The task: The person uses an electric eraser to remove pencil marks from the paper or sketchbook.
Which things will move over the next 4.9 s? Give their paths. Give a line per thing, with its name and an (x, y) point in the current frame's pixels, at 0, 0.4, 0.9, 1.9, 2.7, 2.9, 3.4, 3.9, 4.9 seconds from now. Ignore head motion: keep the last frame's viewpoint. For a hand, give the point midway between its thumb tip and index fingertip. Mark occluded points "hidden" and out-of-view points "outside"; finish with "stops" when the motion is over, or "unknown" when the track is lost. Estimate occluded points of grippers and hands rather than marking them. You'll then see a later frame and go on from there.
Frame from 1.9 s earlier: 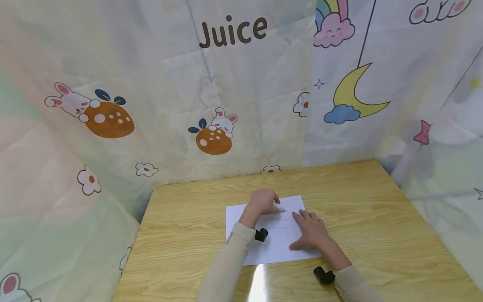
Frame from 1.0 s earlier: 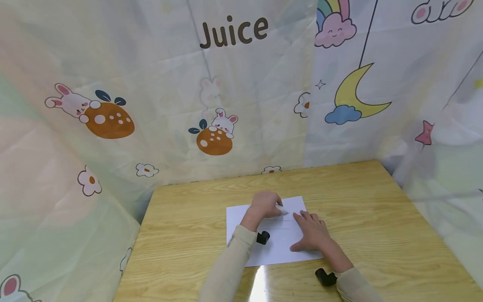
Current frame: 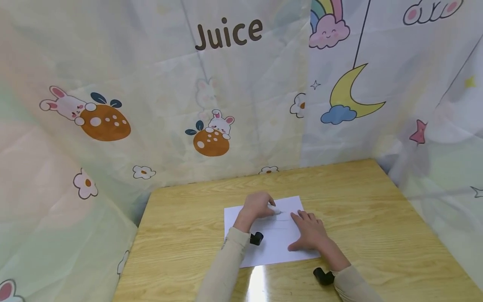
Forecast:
white pen-shaped electric eraser: (274, 209) (274, 209) (277, 208) (257, 213) (223, 235) (228, 229) (232, 225) stops
left hand: (278, 211) (279, 211) (281, 211) (261, 215) (228, 236) (232, 231) (237, 228) stops

